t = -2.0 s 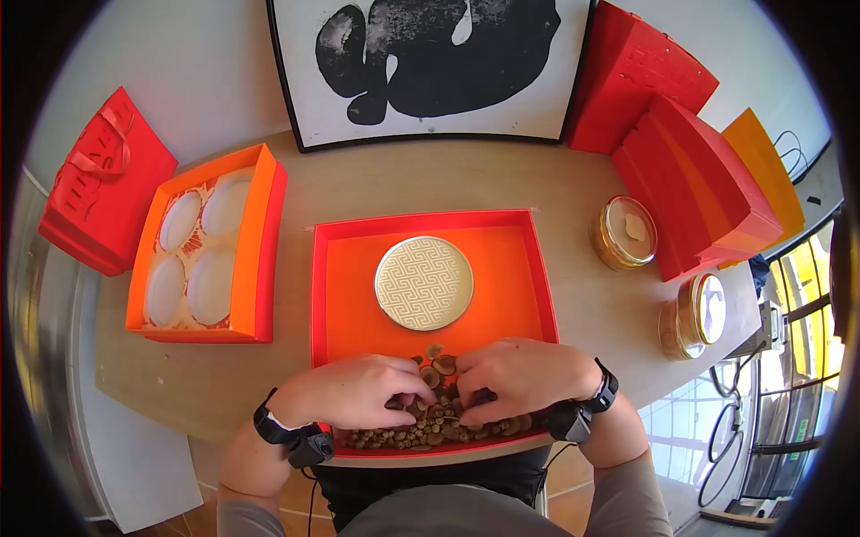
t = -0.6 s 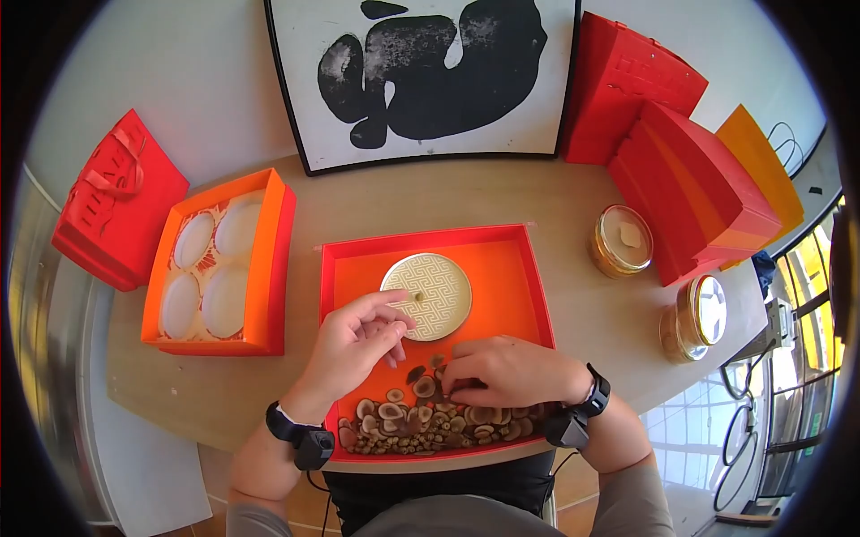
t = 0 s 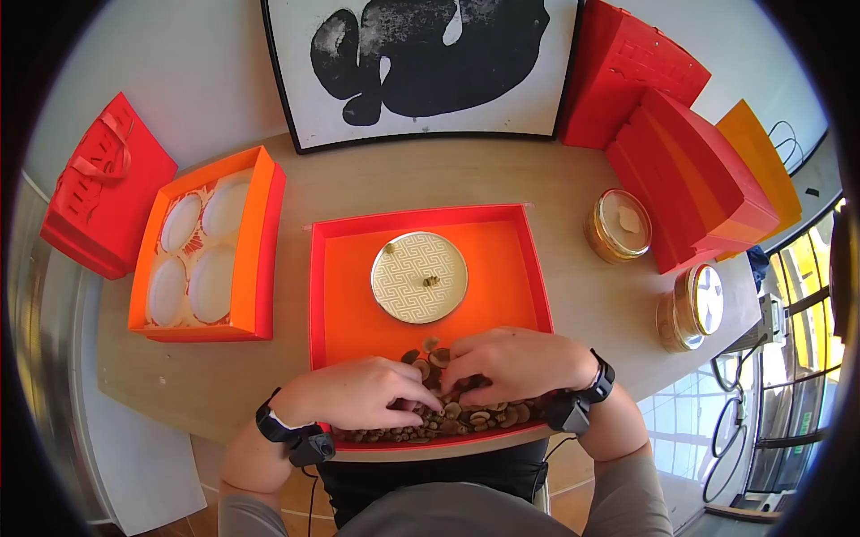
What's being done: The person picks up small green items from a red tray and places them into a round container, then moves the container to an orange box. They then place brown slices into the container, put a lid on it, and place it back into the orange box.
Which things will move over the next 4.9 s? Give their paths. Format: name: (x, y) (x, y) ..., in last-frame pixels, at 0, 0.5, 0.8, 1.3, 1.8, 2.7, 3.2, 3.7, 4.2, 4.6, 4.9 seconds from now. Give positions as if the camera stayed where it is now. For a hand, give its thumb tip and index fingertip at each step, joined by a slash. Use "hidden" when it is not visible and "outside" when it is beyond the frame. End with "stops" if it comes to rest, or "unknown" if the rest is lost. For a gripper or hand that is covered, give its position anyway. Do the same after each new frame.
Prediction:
round gold patterned lid dish: (419, 277) (419, 277) (419, 277) (419, 277) (419, 277) (419, 279) (408, 305) (371, 277) (393, 285) (430, 308) (430, 308)
small green herb pellet: hidden (429, 402) (437, 355) (416, 243) (416, 243) (416, 243) hidden hidden hidden hidden hidden
left hand: (422, 424)/(436, 410) (422, 412)/(424, 401) (424, 367)/(430, 353) (406, 326)/(409, 311) (410, 429)/(420, 414) (423, 397)/(428, 390) (393, 317)/(397, 297) (355, 287)/(352, 275) (375, 304)/(374, 290) (407, 360)/(414, 340) (419, 386)/(427, 371)
right hand: (465, 402)/(452, 391) (463, 408)/(452, 398) (467, 402)/(452, 397) (446, 369)/(449, 354) (472, 415)/(457, 405) (457, 326)/(451, 303) (473, 303)/(463, 284) (464, 285)/(454, 262) (469, 346)/(464, 338) (462, 393)/(455, 379) (470, 344)/(459, 327)

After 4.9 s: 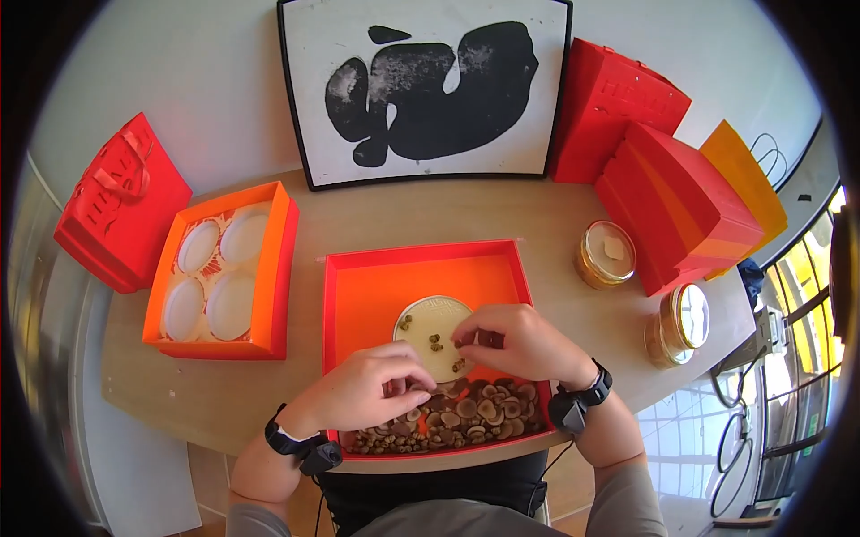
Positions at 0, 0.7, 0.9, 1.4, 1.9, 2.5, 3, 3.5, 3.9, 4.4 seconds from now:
small green herb pellet: hidden (430, 361) (477, 332) (477, 332) (477, 332) (485, 331) (464, 342) hidden hidden hidden
left hand: (422, 397)/(429, 385) (423, 383)/(427, 373) (411, 353)/(415, 334) (412, 436)/(417, 430) (412, 435)/(417, 431) (414, 367)/(417, 355) (424, 394)/(433, 379) (417, 440)/(429, 431) (413, 443)/(417, 436) (417, 440)/(417, 436)
right hand: (467, 360)/(457, 346) (475, 421)/(466, 413) (475, 421)/(464, 414) (479, 438)/(461, 433) (469, 438)/(458, 432) (493, 339)/(491, 334) (479, 342)/(474, 324) (472, 438)/(463, 432) (452, 376)/(445, 363) (456, 430)/(444, 425)

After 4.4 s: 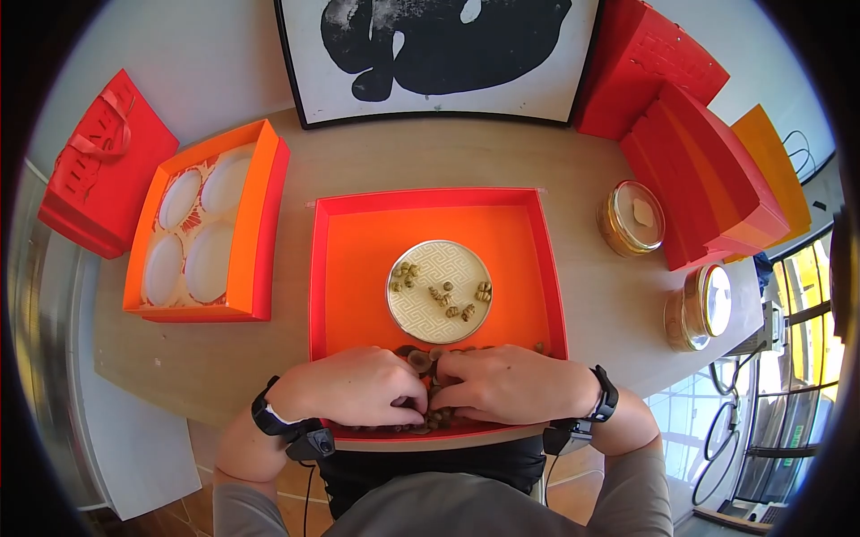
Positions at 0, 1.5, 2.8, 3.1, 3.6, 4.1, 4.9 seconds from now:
left hand: (417, 420)/(416, 413) (416, 425)/(425, 419) (421, 351)/(434, 334) (433, 381)/(443, 369) (437, 397)/(444, 383) (436, 381)/(443, 370) (415, 327)/(422, 320)
right hand: (461, 410)/(448, 404) (468, 423)/(454, 415) (501, 381)/(487, 373) (499, 418)/(487, 413) (507, 416)/(502, 413) (505, 414)/(497, 416) (480, 310)/(472, 285)

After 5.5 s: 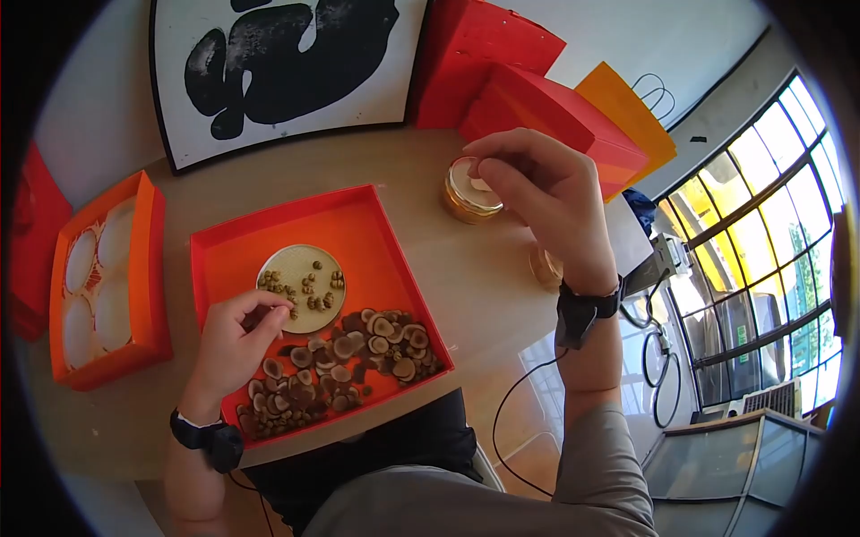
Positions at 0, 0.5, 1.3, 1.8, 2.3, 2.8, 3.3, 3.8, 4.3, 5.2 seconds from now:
left hand: (281, 311)/(287, 309) (287, 313)/(294, 310) (261, 332)/(270, 329) (296, 371)/(299, 357) unknown
right hand: (485, 167)/(471, 150) (378, 234)/(368, 222) (341, 350)/(326, 342) (354, 360)/(339, 352) (339, 340)/(330, 334) (342, 343)/(329, 333) (354, 351)/(346, 342) (374, 389)/(353, 388) (363, 384)/(361, 380) (330, 261)/(323, 247)

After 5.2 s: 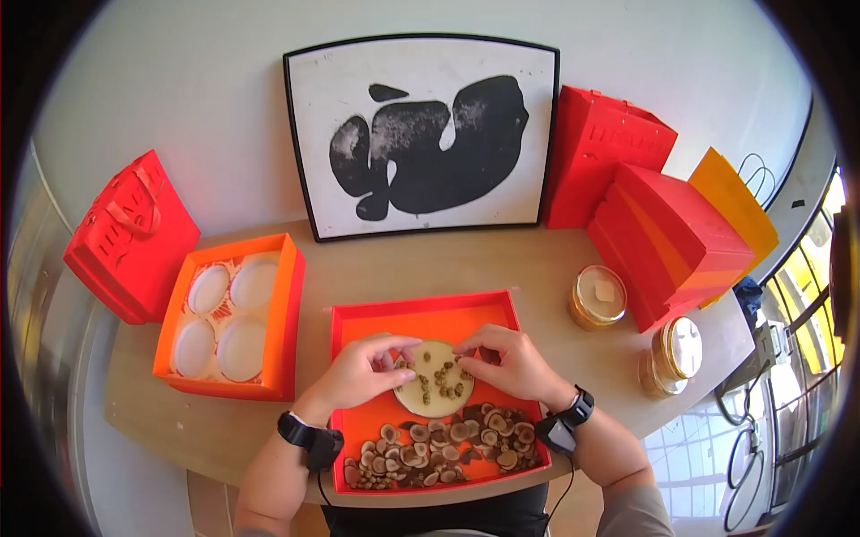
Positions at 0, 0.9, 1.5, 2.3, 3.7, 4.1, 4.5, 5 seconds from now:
left hand: (411, 374)/(420, 349) (409, 473)/(421, 459) (407, 454)/(407, 449) (418, 479)/(421, 474) (426, 419)/(426, 403) (430, 407)/(427, 394) stops
right hand: (465, 360)/(460, 347) (510, 443)/(500, 439) (463, 393)/(457, 381) (491, 455)/(487, 449) (493, 425)/(481, 414) (513, 401)/(510, 398) (507, 390)/(505, 381) (492, 398)/(490, 388)

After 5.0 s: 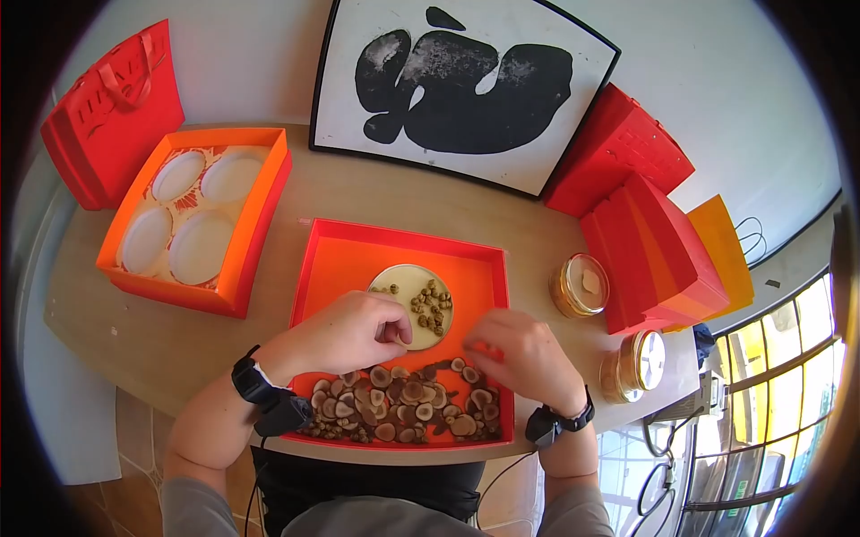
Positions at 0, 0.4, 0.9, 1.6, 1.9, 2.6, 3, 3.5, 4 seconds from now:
right hand: (475, 357)/(476, 347) (486, 397)/(478, 380) (486, 406)/(481, 395) (464, 412)/(459, 397) (450, 384)/(448, 368) (491, 423)/(489, 413) (479, 423)/(472, 412) (464, 410)/(460, 398) (471, 411)/(463, 403)

